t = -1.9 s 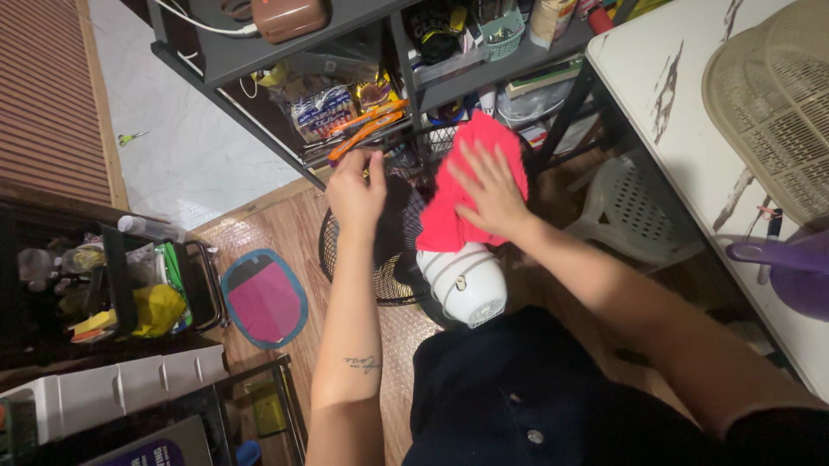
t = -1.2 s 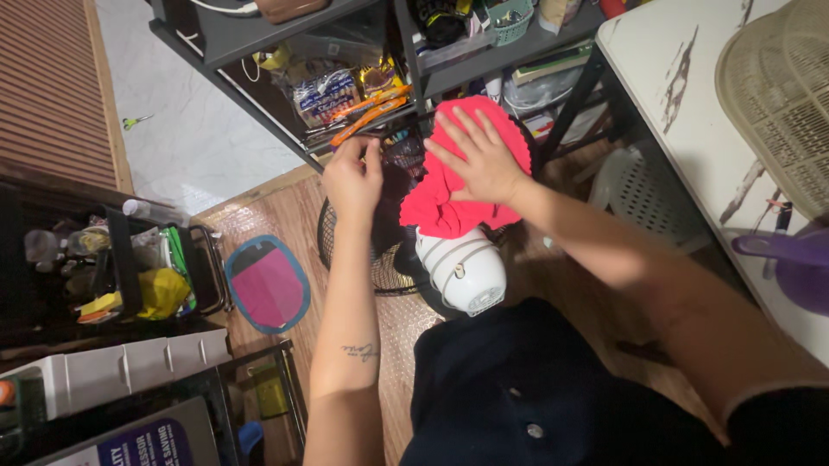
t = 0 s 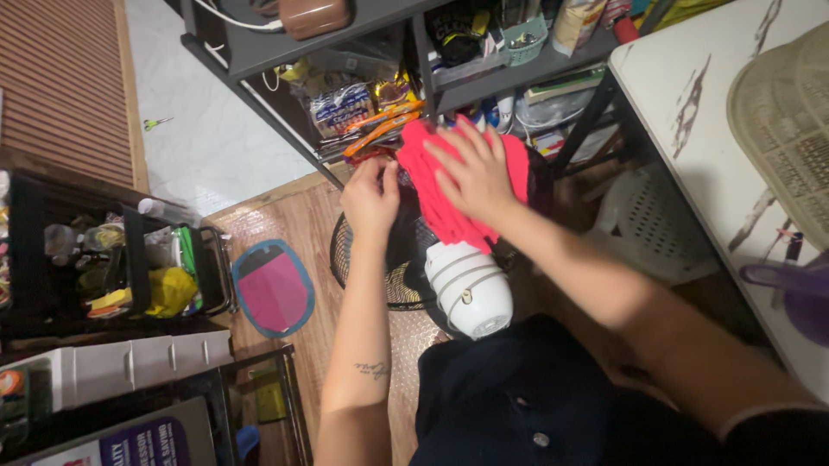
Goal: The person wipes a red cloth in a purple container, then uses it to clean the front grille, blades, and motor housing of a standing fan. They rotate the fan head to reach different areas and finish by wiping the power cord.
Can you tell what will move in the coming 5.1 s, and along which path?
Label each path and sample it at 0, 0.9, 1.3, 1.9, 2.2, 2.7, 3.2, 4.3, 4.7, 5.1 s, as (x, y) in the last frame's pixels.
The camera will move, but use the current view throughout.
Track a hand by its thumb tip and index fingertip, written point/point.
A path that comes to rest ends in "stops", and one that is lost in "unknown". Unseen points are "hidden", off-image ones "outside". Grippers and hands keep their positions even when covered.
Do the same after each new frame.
red cloth: (460, 181) (492, 195) (488, 178) (490, 194) (510, 186) (508, 192) (498, 184) (534, 200) (536, 198) (530, 173)
standing fan with black grille: (437, 241) (443, 253) (444, 250) (448, 253) (444, 248) (447, 246) (443, 247) (455, 240) stops
right hand: (443, 178)/(435, 150) (504, 194)/(517, 157) (499, 170)/(511, 130) (512, 204)/(509, 168) (509, 197)/(529, 159) (504, 195)/(511, 152) (490, 187)/(502, 145) (497, 231)/(528, 192) (511, 194)/(539, 165) (519, 162)/(536, 125)

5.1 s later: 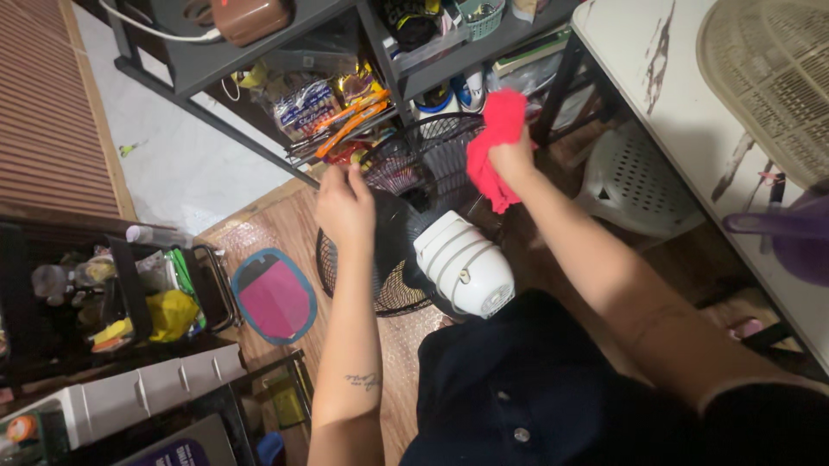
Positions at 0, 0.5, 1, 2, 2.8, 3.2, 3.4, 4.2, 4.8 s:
red cloth: (499, 146) (484, 158) (490, 154) (499, 174) (494, 181) (518, 193) (519, 189) (527, 199) (506, 212)
left hand: (353, 166)/(349, 177) (358, 162)/(354, 174) (361, 164)/(357, 176) (360, 163)/(354, 177) (365, 164)/(360, 178) (371, 166)/(366, 179) (369, 172)/(365, 181) (374, 167)/(368, 178) (374, 160)/(368, 172)
right hand: (485, 137)/(498, 96) (470, 157)/(487, 116) (469, 174)/(465, 130) (501, 145)/(519, 139) (509, 158)/(490, 161) (506, 165)/(516, 171) (534, 131)/(520, 139) (544, 149)/(533, 157) (515, 168)/(471, 164)

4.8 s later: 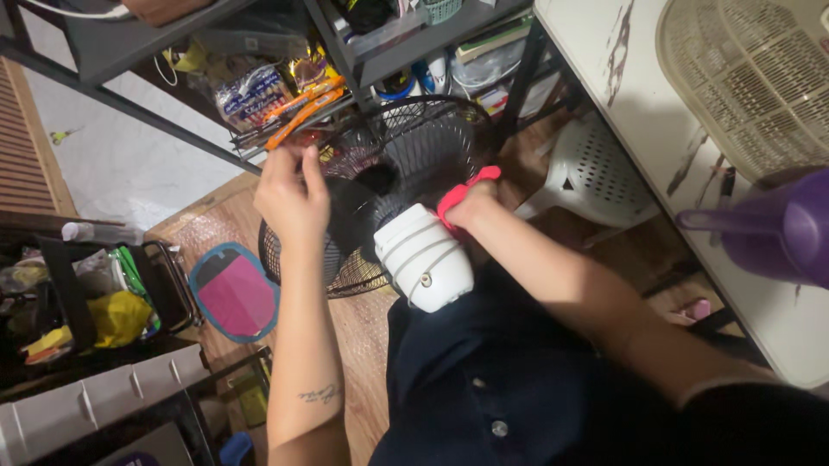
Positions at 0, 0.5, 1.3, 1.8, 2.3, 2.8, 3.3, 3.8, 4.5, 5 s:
red cloth: (464, 194) (496, 166) (468, 192) (464, 186) (501, 140) (416, 202) (307, 260) (297, 320) (339, 268) (339, 273)
standing fan with black grille: (389, 207) (388, 193) (371, 189) (365, 181) (357, 200) (336, 230) (335, 291) (368, 241) (357, 243) (334, 265)
left hand: (312, 141)/(307, 155) (297, 158)/(294, 165) (294, 156)/(290, 167) (291, 156)/(286, 168) (277, 150)/(276, 160) (242, 160)/(235, 148) (256, 289)/(264, 248) (299, 316)/(276, 307) (319, 272)/(298, 270) (308, 292)/(316, 281)
right hand: (472, 148)/(427, 144) (513, 113)/(478, 118) (464, 145)/(428, 149) (454, 141)/(422, 146) (499, 129)/(502, 110) (424, 217)/(410, 198) (264, 214)/(227, 185) (309, 144)/(307, 141) (315, 131)/(295, 127) (295, 147)/(275, 150)

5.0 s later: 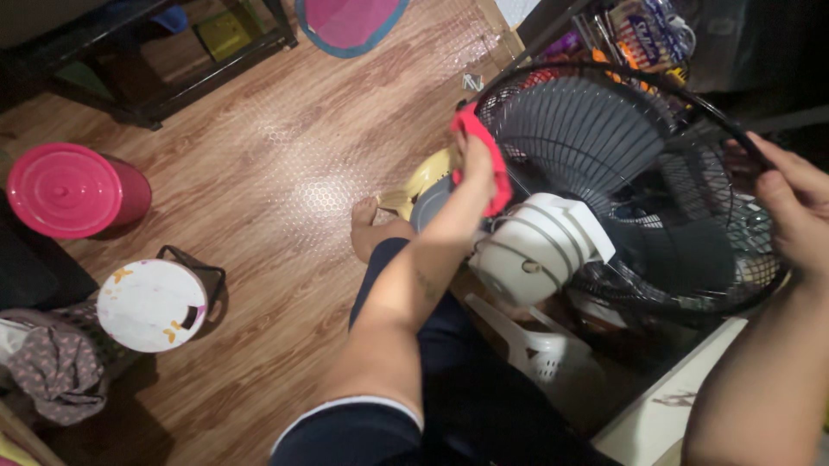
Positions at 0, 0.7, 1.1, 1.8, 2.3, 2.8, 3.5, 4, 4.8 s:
red cloth: (483, 159) (493, 168) (466, 135) (468, 167) (455, 156) (473, 190) (520, 83) (604, 84) (597, 55)
standing fan with black grille: (589, 205) (589, 203) (580, 207) (589, 203) (583, 205) (592, 202) (615, 198) (627, 204) (607, 195)
left hand: (469, 127)/(469, 129) (481, 133)/(494, 126) (479, 91)/(494, 101) (467, 142)/(487, 140) (456, 146)/(475, 145) (462, 160)/(483, 159) (568, 99)/(564, 67) (671, 137)/(673, 89) (632, 28)/(618, 27)
right hand: (762, 176)/(751, 146) (737, 180)/(738, 145) (725, 200)/(738, 155) (749, 187)/(744, 152) (750, 189)/(746, 152) (756, 186)/(751, 151) (756, 152)/(762, 121) (759, 151)/(762, 122) (683, 267)/(725, 261)

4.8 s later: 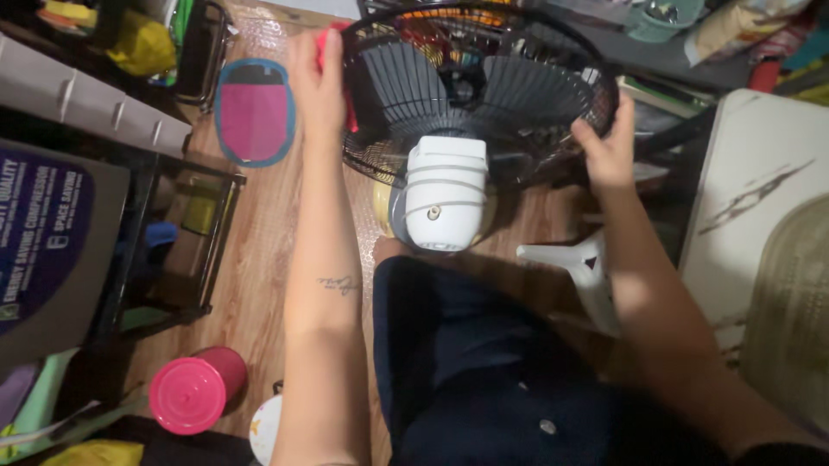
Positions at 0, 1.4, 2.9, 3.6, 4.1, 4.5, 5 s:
red cloth: (337, 71) (353, 239) (391, 270) (399, 269) (413, 271) (383, 272) (357, 290)
standing fan with black grille: (460, 136) (451, 168) (473, 162) stops
gray power cord: (446, 185) (446, 185) (452, 253) (440, 242) (450, 221) (486, 206) (423, 320)
left hand: (332, 38)/(331, 40) (359, 235)/(361, 207) (410, 251)/(409, 239) (416, 244)/(416, 220) (431, 250)/(434, 241) (397, 244)/(398, 239) (366, 258)/(368, 263)
right hand: (575, 127)/(605, 89) (458, 247)/(466, 226) (464, 239)/(469, 226) (481, 238)/(480, 226) (477, 229)/(481, 205) (509, 233)/(501, 222) (459, 337)/(462, 343)

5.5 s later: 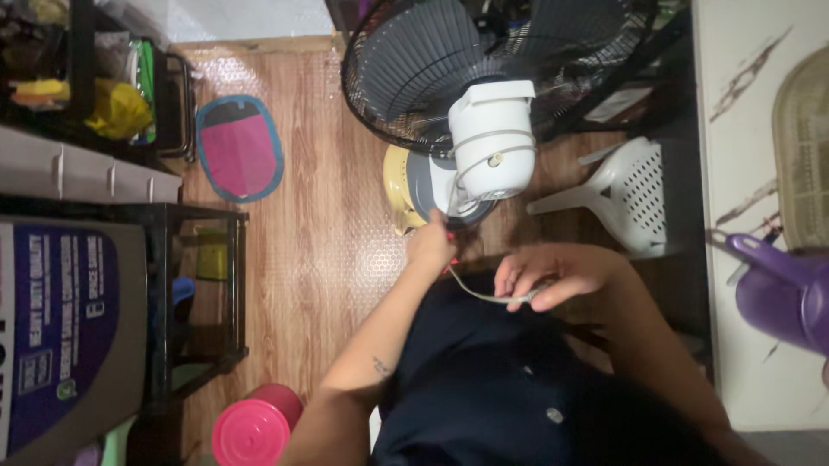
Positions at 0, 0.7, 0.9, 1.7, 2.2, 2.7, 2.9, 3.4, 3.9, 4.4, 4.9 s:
red cloth: (451, 251) (416, 190) (418, 206) (426, 198) (433, 207) (460, 206) (443, 201) (419, 185) (428, 198) (449, 246) (408, 239)
gray power cord: (477, 294) (464, 223) (492, 137) (489, 136) (456, 173) (489, 163) (495, 147) (490, 153) (478, 160) (486, 228) (481, 243)
left hand: (448, 242)/(441, 220) (421, 168)/(417, 164) (429, 181)/(424, 174) (427, 168)/(426, 165) (439, 181)/(431, 155) (465, 189)/(459, 164) (463, 178)/(465, 151) (457, 160)/(459, 158) (424, 176)/(425, 174) (455, 205)/(461, 215) (465, 268)/(457, 261)
right hand: (542, 310)/(521, 311) (528, 175)/(528, 158) (536, 141)/(530, 123) (520, 159)/(511, 147) (512, 162)/(513, 161) (512, 174)/(506, 168) (519, 161)/(513, 155) (498, 146)/(489, 149) (517, 150)/(519, 135) (506, 220)/(510, 208) (506, 214)/(494, 206)

